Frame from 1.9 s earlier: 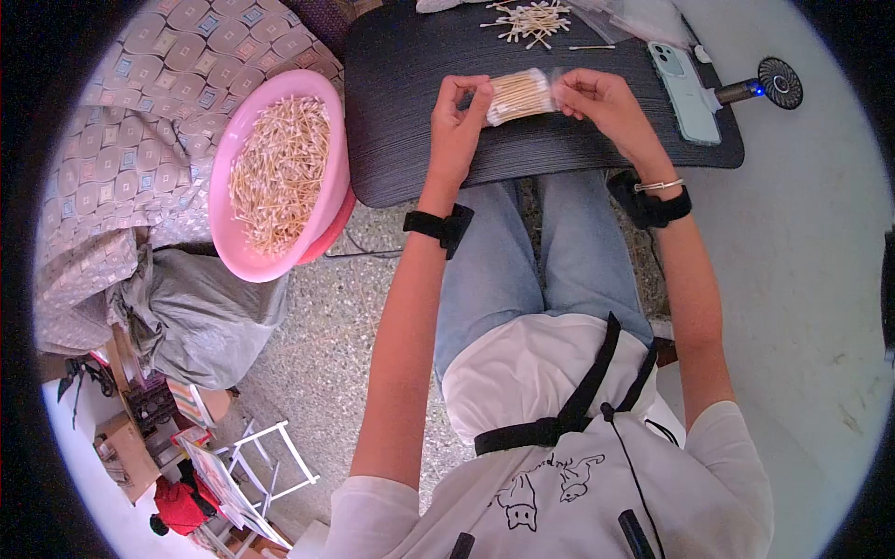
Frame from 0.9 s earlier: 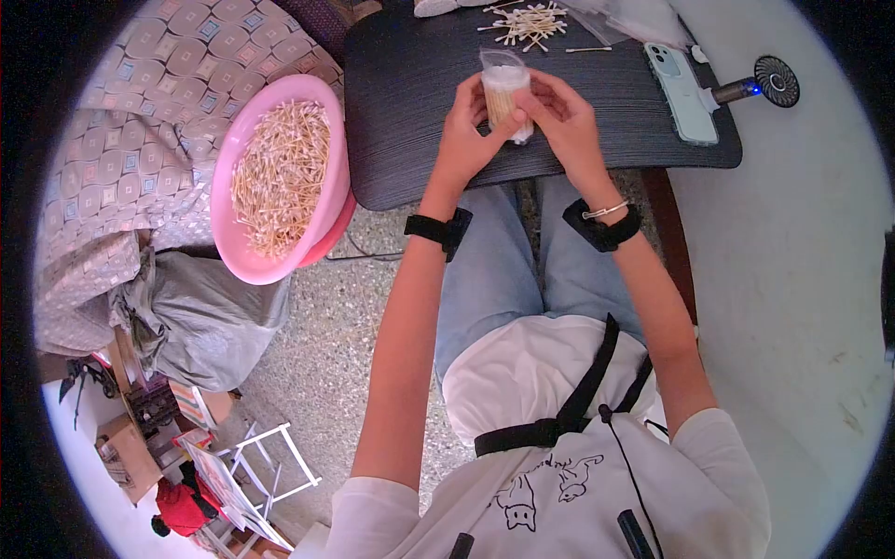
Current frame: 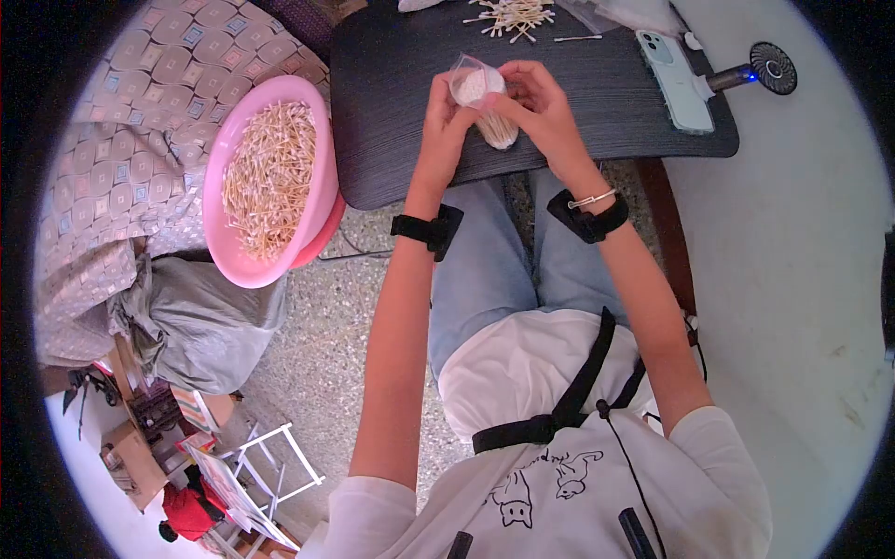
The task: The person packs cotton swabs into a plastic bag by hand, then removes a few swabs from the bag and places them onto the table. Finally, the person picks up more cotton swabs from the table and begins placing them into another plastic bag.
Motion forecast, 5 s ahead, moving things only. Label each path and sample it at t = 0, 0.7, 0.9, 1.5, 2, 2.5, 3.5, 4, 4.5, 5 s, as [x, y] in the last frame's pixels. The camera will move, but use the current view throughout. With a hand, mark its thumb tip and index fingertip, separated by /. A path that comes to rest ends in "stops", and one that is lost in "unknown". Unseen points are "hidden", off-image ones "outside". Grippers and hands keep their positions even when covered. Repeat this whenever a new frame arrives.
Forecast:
clear plastic bag of cotton swabs: [487, 106] [496, 112] [486, 112] [486, 116] [487, 119] [497, 110] [506, 113] [494, 109] [508, 102] [509, 108]
left hand: [484, 101]/[474, 72] [486, 92]/[481, 81] [467, 86]/[471, 84] [473, 88]/[466, 90] [477, 89]/[469, 92] [469, 88]/[466, 75] [494, 98]/[494, 87] [486, 94]/[466, 65] [514, 110]/[490, 67] [499, 111]/[487, 77]
right hand: [492, 99]/[499, 76] [520, 86]/[515, 67] [502, 106]/[508, 68] [493, 110]/[493, 89] [494, 111]/[492, 94] [513, 92]/[504, 78] [519, 86]/[506, 75] [498, 98]/[510, 70] [509, 108]/[509, 63] [523, 106]/[507, 70]

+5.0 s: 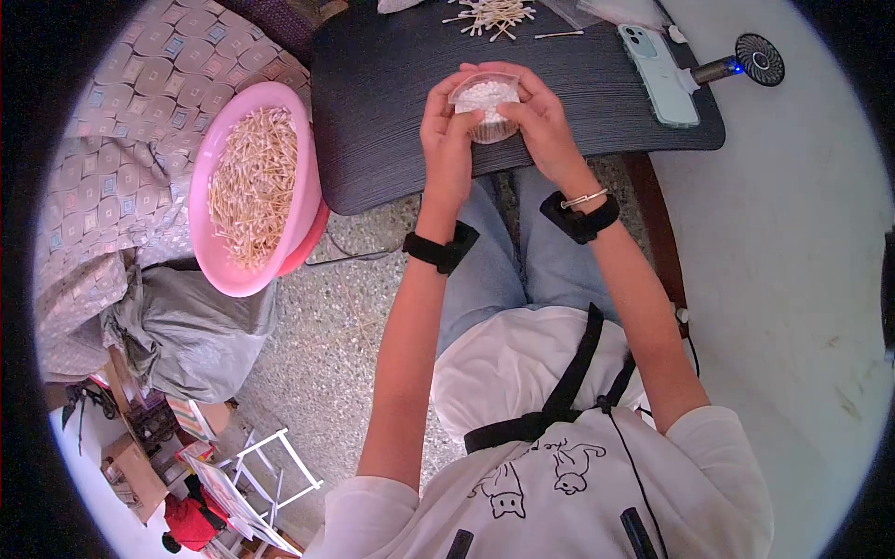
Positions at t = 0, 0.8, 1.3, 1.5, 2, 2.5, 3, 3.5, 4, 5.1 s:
left hand: [478, 111]/[466, 77] [487, 110]/[471, 79] [483, 106]/[473, 80] [472, 110]/[470, 84] [467, 106]/[469, 96] [462, 105]/[463, 97] [467, 99]/[467, 102] [474, 92]/[469, 102] [476, 93]/[475, 93] [447, 88]/[472, 82]
right hand: [502, 105]/[485, 70] [494, 107]/[486, 78] [495, 103]/[488, 84] [498, 99]/[492, 89] [501, 96]/[499, 98] [508, 84]/[507, 99] [500, 86]/[489, 94] [491, 92]/[483, 94] [490, 95]/[487, 85] [498, 91]/[485, 82]

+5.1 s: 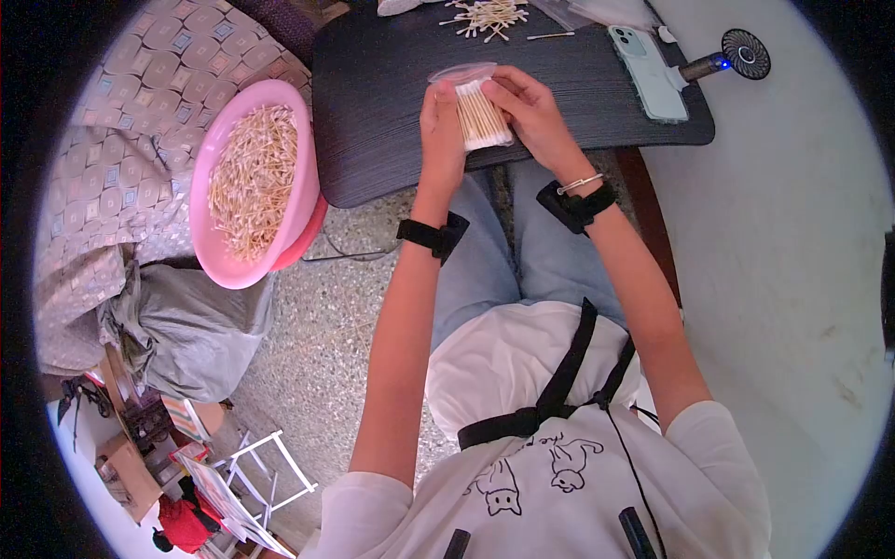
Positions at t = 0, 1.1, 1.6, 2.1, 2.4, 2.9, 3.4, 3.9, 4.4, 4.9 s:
clear plastic bag of cotton swabs: [478, 110] [491, 99] [470, 95] [476, 96] [476, 97] [474, 100] [472, 99] [467, 91] [459, 93] [460, 96]
single cotton swab: [551, 35] [551, 35] [551, 35] [551, 35] [551, 35] [551, 35] [551, 35] [551, 35] [551, 35] [534, 47]
left hand: [442, 84]/[466, 79] [508, 112]/[489, 71] [467, 112]/[467, 83] [459, 122]/[470, 84] [461, 121]/[470, 82] [465, 123]/[470, 86] [463, 122]/[467, 86] [463, 107]/[458, 81] [462, 99]/[445, 81] [462, 100]/[444, 83]
right hand: [490, 87]/[479, 80] [522, 68]/[518, 69] [501, 75]/[489, 71] [509, 72]/[515, 81] [528, 72]/[517, 65] [511, 92]/[502, 82] [514, 84]/[507, 81] [512, 82]/[511, 75] [513, 78]/[516, 62] [532, 59]/[530, 42]

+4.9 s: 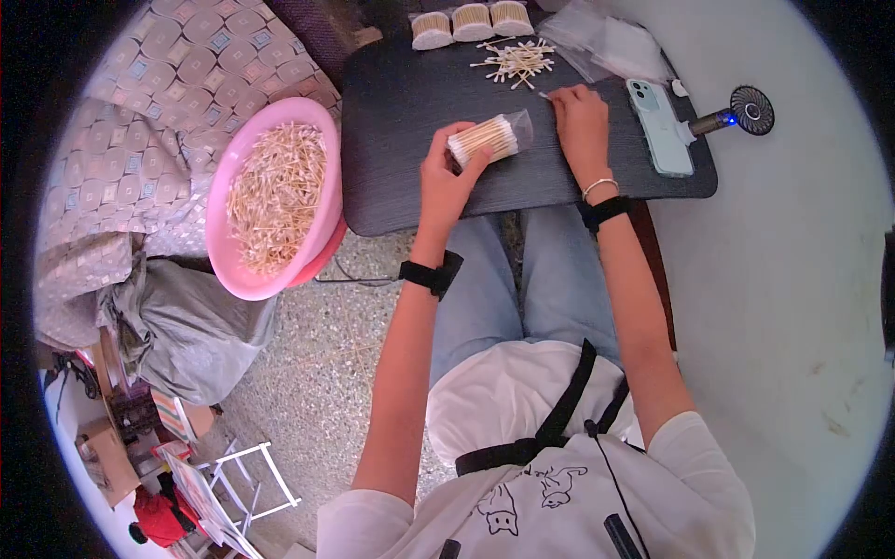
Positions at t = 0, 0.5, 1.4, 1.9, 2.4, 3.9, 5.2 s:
clear plastic bag of cotton swabs: [487, 141] [488, 141] [477, 139] [456, 151] [446, 157] stops
small bunch of cotton swabs: hidden hidden hidden hidden hidden [550, 143] [522, 171]
single cotton swab: [557, 98] [572, 107] [607, 131] stops
left hand: [490, 148]/[474, 128] [489, 149]/[475, 128] [479, 142]/[459, 126] [441, 148]/[430, 132] [548, 145]/[530, 114] [529, 149]/[530, 140] [519, 169]/[518, 157]
right hand: [554, 110]/[553, 92] [529, 110]/[535, 96] [542, 112]/[539, 105] [536, 111]/[539, 106] [567, 117]/[568, 112] [569, 114]/[569, 101] [536, 171]/[536, 182]

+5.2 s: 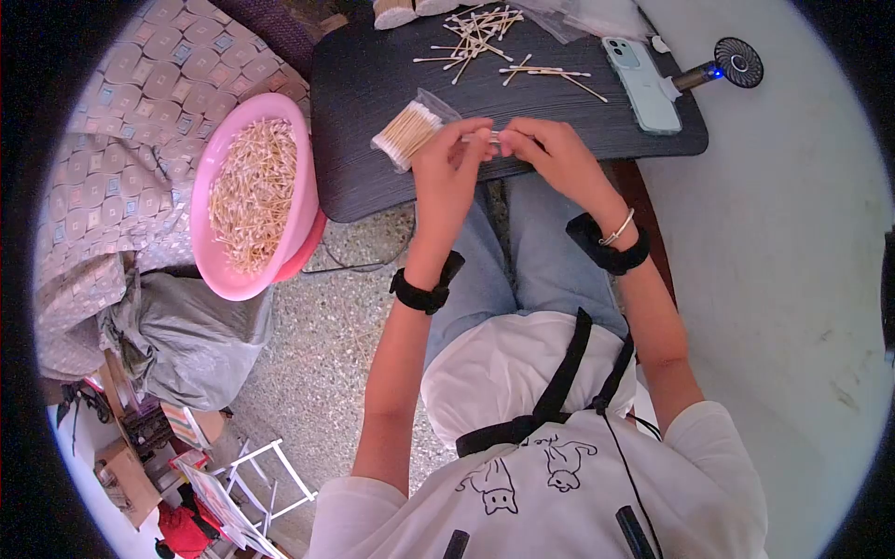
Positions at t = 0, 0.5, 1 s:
small bunch of cotton swabs: [492, 137] [536, 70] [468, 82]
left hand: [489, 136]/[488, 123] [544, 185]/[535, 165] [588, 260]/[594, 237]
right hand: [507, 136]/[510, 148] [543, 85]/[528, 102] [491, 92]/[496, 91]

